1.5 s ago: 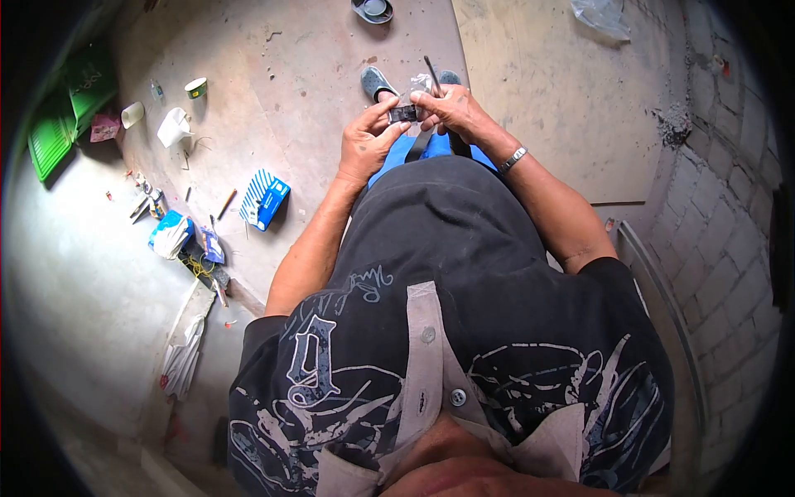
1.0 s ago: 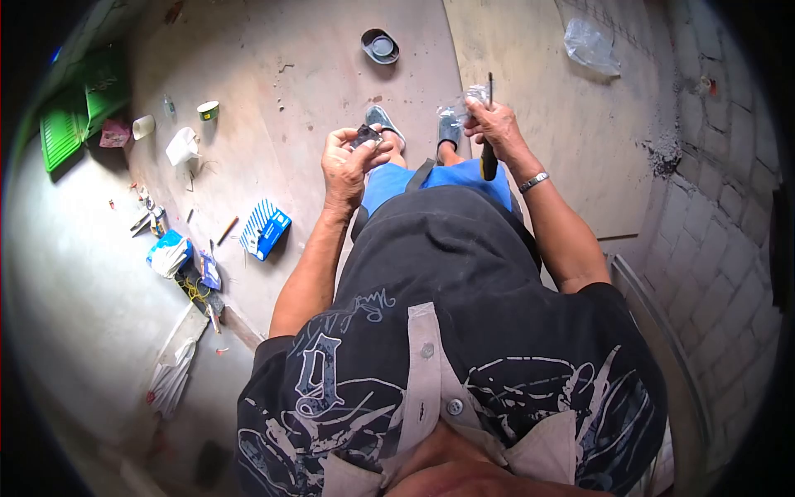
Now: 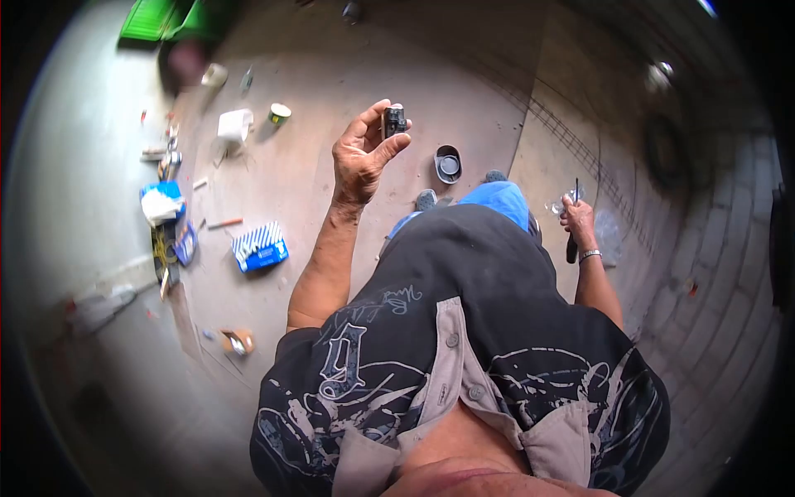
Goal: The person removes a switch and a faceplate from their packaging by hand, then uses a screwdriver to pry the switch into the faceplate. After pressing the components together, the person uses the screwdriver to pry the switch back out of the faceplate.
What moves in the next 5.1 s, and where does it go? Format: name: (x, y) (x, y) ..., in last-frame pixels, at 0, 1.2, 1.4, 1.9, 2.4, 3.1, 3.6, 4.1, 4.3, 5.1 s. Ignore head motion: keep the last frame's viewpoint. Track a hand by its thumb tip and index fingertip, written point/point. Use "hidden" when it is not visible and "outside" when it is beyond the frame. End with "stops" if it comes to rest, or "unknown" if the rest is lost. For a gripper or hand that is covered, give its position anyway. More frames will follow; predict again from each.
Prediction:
small black and white switch: (394, 121) (483, 138) (511, 139) (566, 139) (568, 135) (565, 133) (562, 137) (558, 140) (553, 139) (538, 138)
yellow and black screwdriver: (574, 226) (566, 161) (580, 171) (604, 218) (602, 159) (596, 141) (593, 144) (589, 147) (580, 153) (651, 111)
small clear plastic wrapper: (564, 205) (530, 153) (539, 165) (560, 209) (513, 127) (475, 78) stops
left hand: (405, 140)/(391, 104) (501, 148)/(467, 126) (528, 154)/(496, 126) (577, 151)/(554, 124) (579, 153)/(559, 118) (574, 137)/(551, 126) (572, 142)/(550, 129) (571, 146)/(547, 132) (565, 146)/(542, 131) (546, 145)/(526, 130)
right hand: (563, 195)/(565, 209) (546, 141)/(552, 153) (562, 148)/(566, 160) (593, 191)/(593, 204) (588, 141)/(584, 149) (579, 129)/(571, 141) (576, 132)/(568, 144) (571, 125)/(564, 137) (571, 132)/(560, 149) (670, 134)/(658, 104)

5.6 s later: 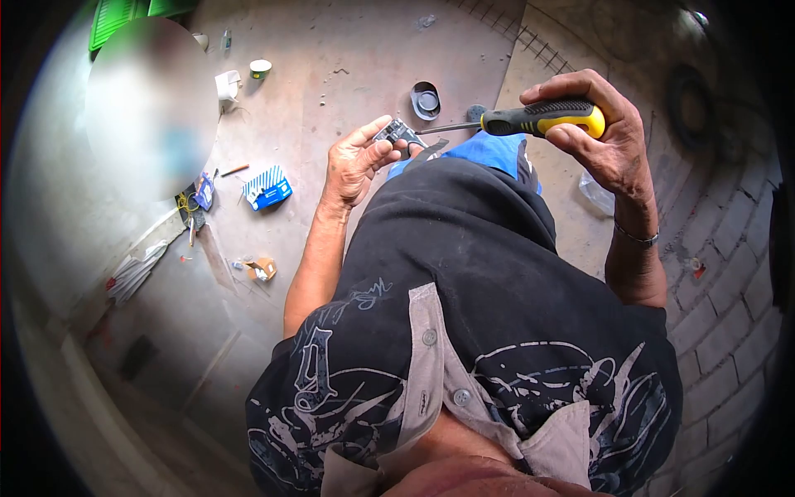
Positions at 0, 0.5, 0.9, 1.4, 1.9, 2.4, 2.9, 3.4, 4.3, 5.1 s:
small black and white switch: (395, 133) (392, 134) (389, 129) (388, 107) (370, 96) (364, 97) (366, 100) (365, 104) (368, 111) (384, 114)
yellow and black screwdriver: (509, 122) (507, 123) (499, 104) (499, 81) (497, 69) (492, 68) (485, 62) (479, 58) (458, 66) (502, 64)
left hand: (385, 142)/(388, 122) (382, 137)/(381, 121) (398, 142)/(383, 114) (396, 123)/(381, 93) (339, 92)/(373, 98) (335, 99)/(373, 97) (343, 100)/(373, 89) (342, 96)/(376, 94) (343, 111)/(373, 97) (383, 125)/(380, 99)
right hand: (548, 141)/(542, 94) (552, 139)/(542, 95) (539, 115)/(533, 78) (538, 86)/(531, 61) (536, 67)/(529, 46) (531, 67)/(522, 46) (524, 59)/(515, 38) (520, 54)/(512, 35) (501, 61)/(494, 42) (554, 38)/(533, 47)

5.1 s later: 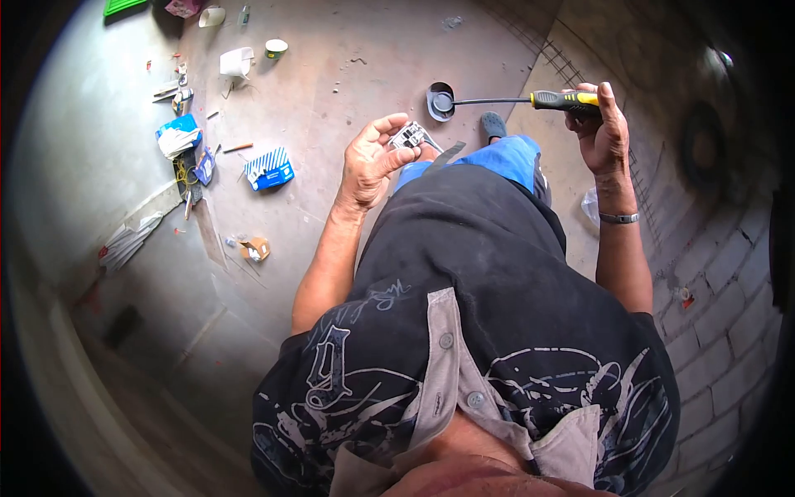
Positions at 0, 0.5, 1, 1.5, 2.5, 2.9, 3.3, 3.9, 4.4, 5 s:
small black and white switch: (409, 137) (424, 137) (426, 135) (412, 130) (417, 123) (417, 125) (417, 127) (415, 132) (393, 135) (383, 207)
yellow and black screwdriver: (543, 99) (538, 128) (536, 126) (526, 134) (521, 121) (509, 124) (518, 119) (512, 115) (501, 63) (378, 75)
left hand: (407, 151)/(405, 117) (424, 152)/(421, 123) (423, 146)/(422, 122) (389, 119)/(416, 122) (396, 110)/(420, 115) unknown
right hand: (605, 84)/(579, 87) (602, 109)/(576, 112) (599, 107)/(573, 110) (591, 113)/(563, 116) (586, 101)/(561, 105) (568, 107)/(546, 110) (586, 104)/(559, 105) (580, 99)/(553, 100) (564, 42)/(537, 48) (371, 36)/(380, 44)

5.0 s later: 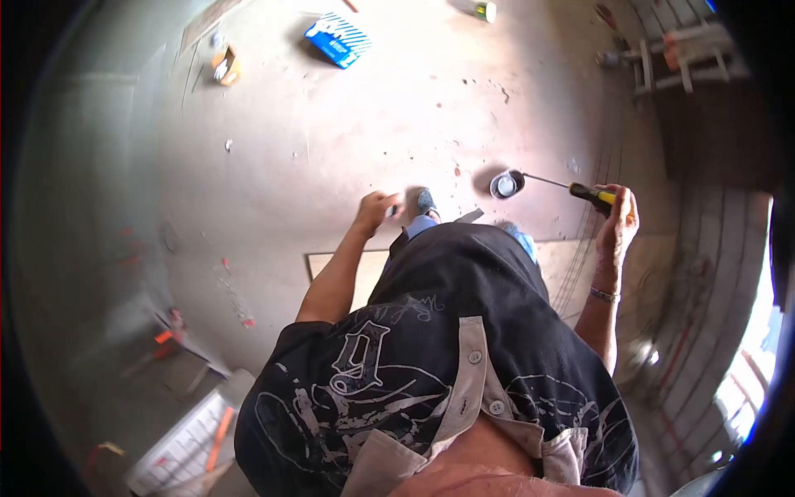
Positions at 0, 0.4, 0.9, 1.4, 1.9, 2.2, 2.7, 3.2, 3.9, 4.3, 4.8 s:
small black and white switch: (394, 210) (323, 260) (306, 222) (245, 134) hidden hidden hidden hidden hidden hidden hidden
yellow and black screwdriver: (578, 190) (422, 146) (367, 89) (331, 28) (319, 24) outside (282, 25) (281, 45) (287, 45) (267, 7) outside
white faceplate in clear packaging: (340, 34) (340, 34) (340, 34) (340, 34) (340, 34) (340, 34) (340, 34) (331, 38) (323, 41) (273, 24) (255, 15)
left hand: (397, 196)/(397, 205) (322, 245)/(322, 249) (300, 209)/(305, 215) (244, 123)/(248, 125) (242, 68)/(244, 75) (238, 24)/(241, 27) (272, 20)/(273, 16) (311, 24)/(316, 14) (306, 21)/(306, 24) outside outside
right hand: (623, 187)/(609, 187) (413, 130)/(424, 129) (332, 92)/(352, 92) (303, 37)/(320, 37) (305, 28)/(319, 33) (278, 0)/(285, 5) (284, 32)/(293, 37) (278, 45)/(281, 48) (283, 45)/(286, 49) (262, 8)/(268, 9) outside

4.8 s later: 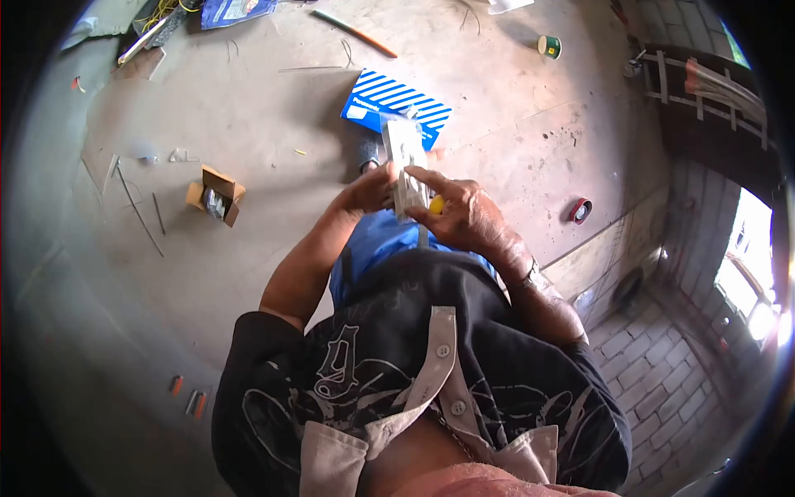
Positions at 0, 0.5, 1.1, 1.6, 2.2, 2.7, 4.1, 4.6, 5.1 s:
yellow and black screwdriver: (437, 206) (628, 294) (588, 298) (583, 308) (592, 305) (571, 314) (576, 312) (586, 307) (610, 297)
white faceplate in clear packaging: (406, 165) (461, 201) (482, 221) (459, 218) (486, 203) (506, 228) (514, 217) (533, 213) (534, 246)
left hand: (386, 158)/(435, 154) (524, 297)/(534, 232) (546, 328)/(555, 257) (533, 307)/(524, 240) (555, 298)/(549, 221) (570, 322)/(566, 259) (585, 318)/(584, 278) (599, 319)/(594, 297) (598, 344)/(598, 305)
right hand: (417, 212)/(411, 174) (681, 280)/(667, 259) (605, 285)/(606, 290) (582, 323)/(579, 302) (592, 310)/(587, 298) (576, 318)/(566, 308) (580, 298)/(570, 302) (596, 299)/(584, 295) (607, 297)/(608, 295)

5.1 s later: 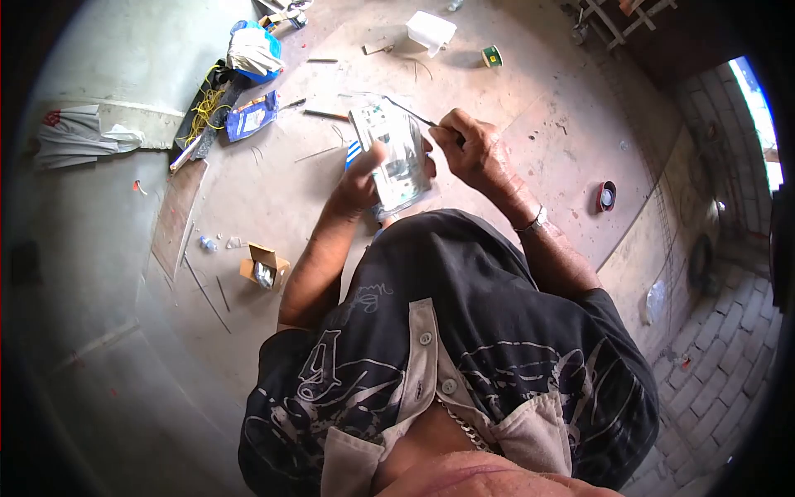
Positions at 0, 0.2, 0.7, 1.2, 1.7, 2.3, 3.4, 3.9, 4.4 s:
yellow and black screwdriver: (447, 133) (442, 142) (436, 141) (437, 154) (427, 159) (421, 168) (413, 210) (425, 231) (444, 169)
white faceplate in clear packaging: (393, 155) (388, 172) (381, 169) (372, 160) (383, 165) (400, 180) (381, 192) (380, 193) (370, 159)
left hand: (372, 142)/(422, 142) (355, 146)/(417, 155) (366, 156)/(414, 164) (372, 162)/(393, 138) (409, 194)/(407, 159) (416, 207)/(416, 164) (346, 159)/(382, 167) (368, 192)/(374, 203) (371, 163)/(364, 160)
right hand: (435, 132)/(447, 134) (439, 147)/(450, 144) (425, 147)/(436, 140) (419, 158)/(435, 160) (392, 162)/(401, 159) (406, 184)/(409, 176) (409, 215)/(396, 207) (422, 230)/(407, 229) (410, 155)/(430, 163)

